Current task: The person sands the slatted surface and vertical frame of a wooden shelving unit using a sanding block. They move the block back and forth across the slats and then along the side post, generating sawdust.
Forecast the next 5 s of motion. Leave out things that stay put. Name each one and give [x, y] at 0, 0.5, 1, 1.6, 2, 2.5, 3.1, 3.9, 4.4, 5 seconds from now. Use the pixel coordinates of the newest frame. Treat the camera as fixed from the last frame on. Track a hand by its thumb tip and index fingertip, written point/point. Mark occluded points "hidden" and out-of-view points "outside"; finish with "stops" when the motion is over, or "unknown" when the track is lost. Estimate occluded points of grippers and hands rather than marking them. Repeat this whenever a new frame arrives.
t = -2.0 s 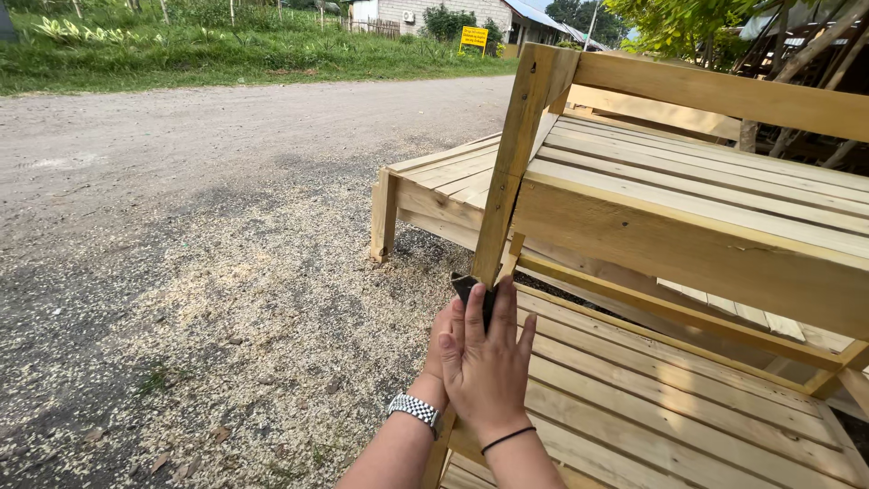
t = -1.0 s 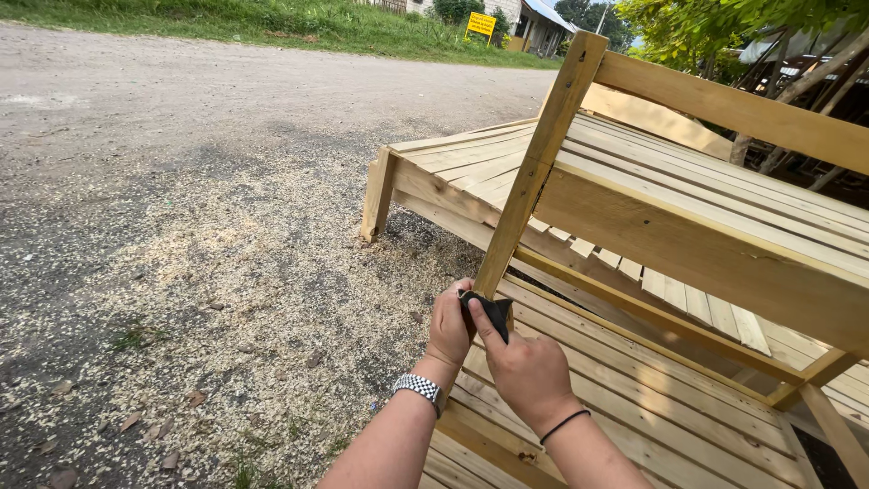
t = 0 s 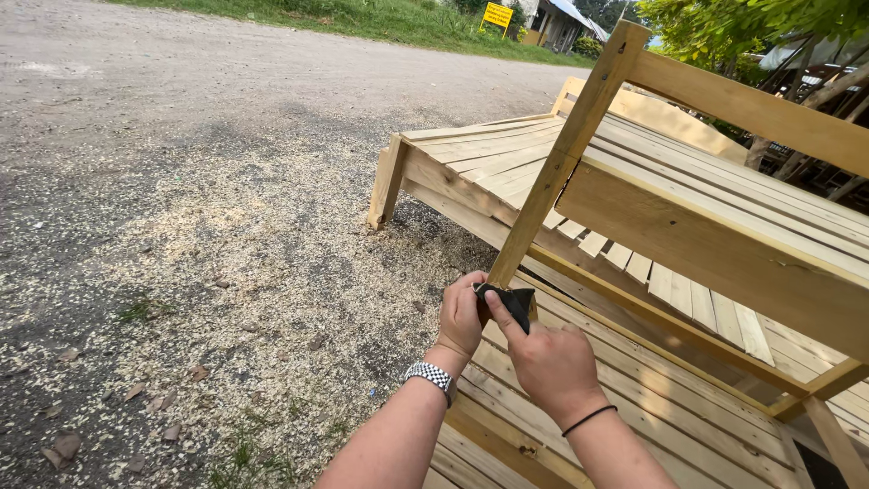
black folded sandpaper: [506, 304] [530, 255] [535, 241] [519, 282] [516, 293] [538, 255] [494, 324] [476, 407] [480, 406] [533, 345]
left hand: [473, 283]/[493, 293] [474, 273]/[499, 292] [491, 274]/[497, 298] [489, 273]/[497, 297] [479, 271]/[496, 293] [481, 279]/[499, 298] [444, 267]/[483, 293] [441, 345]/[455, 361] [474, 396]/[473, 391] [464, 270]/[468, 253]
right hand: [522, 330]/[491, 286] [528, 296]/[509, 250] [526, 289]/[524, 235] [516, 311]/[509, 256] [517, 320]/[498, 270] [533, 304]/[517, 251] [500, 359]/[476, 311] [494, 415]/[501, 374] [515, 403]/[510, 399] [545, 350]/[555, 324]

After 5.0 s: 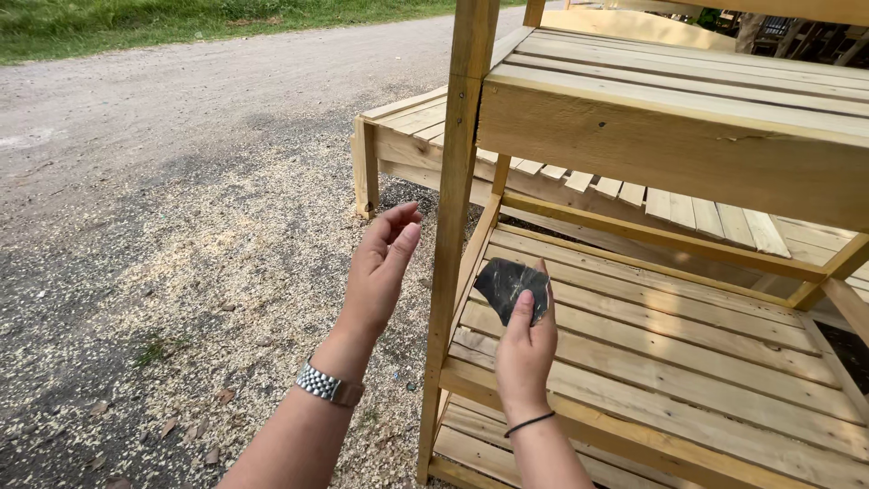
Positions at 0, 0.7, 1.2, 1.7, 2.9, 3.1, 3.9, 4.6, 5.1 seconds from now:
black folded sandpaper: [512, 289] [437, 275] [447, 280] [440, 298] [498, 300] [457, 270] [445, 320] [454, 214] [466, 195]
left hand: [413, 229]/[420, 210] [456, 129]/[469, 176] [462, 130]/[473, 171] [461, 131]/[474, 166] [465, 130]/[473, 165] [462, 131]/[472, 164] [461, 128]/[467, 161] [447, 127]/[475, 164] [447, 133]/[479, 146]
right hand: [523, 291]/[531, 262] [418, 302]/[470, 241] [427, 308]/[473, 239] [409, 317]/[475, 263] [511, 302]/[501, 286] [448, 281]/[463, 256] [438, 325]/[462, 292] [443, 252]/[465, 217] [451, 235]/[471, 200]

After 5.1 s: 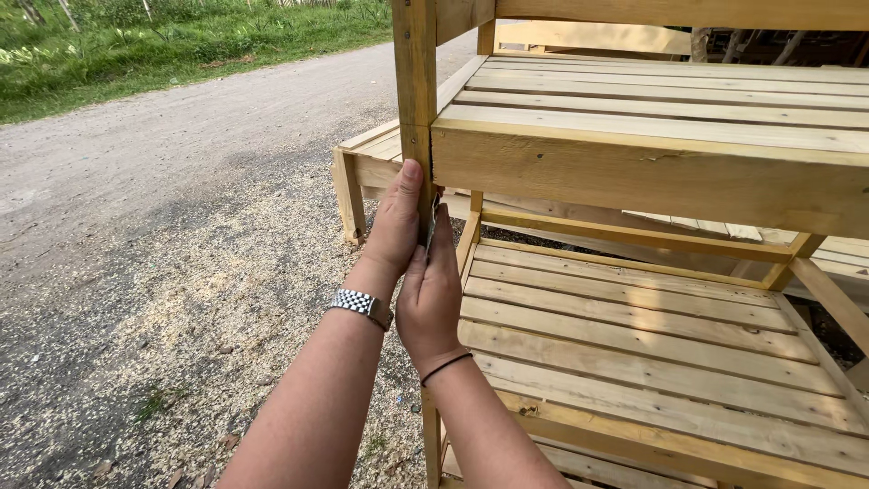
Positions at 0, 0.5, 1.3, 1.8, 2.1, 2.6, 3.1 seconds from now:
black folded sandpaper: [433, 220] [445, 226] [431, 262] [416, 240] [420, 287] [417, 271] [427, 238]
left hand: [408, 166]/[441, 172] [412, 176]/[432, 184] [413, 281]/[432, 281] [421, 284]/[437, 264] [423, 283]/[442, 272] [420, 281]/[440, 263] [420, 283]/[445, 272]
right hand: [423, 260]/[439, 223] [437, 249]/[426, 231] [424, 286]/[439, 247] [415, 269]/[425, 220] [420, 304]/[423, 257] [406, 284]/[431, 235] [404, 264]/[446, 214]

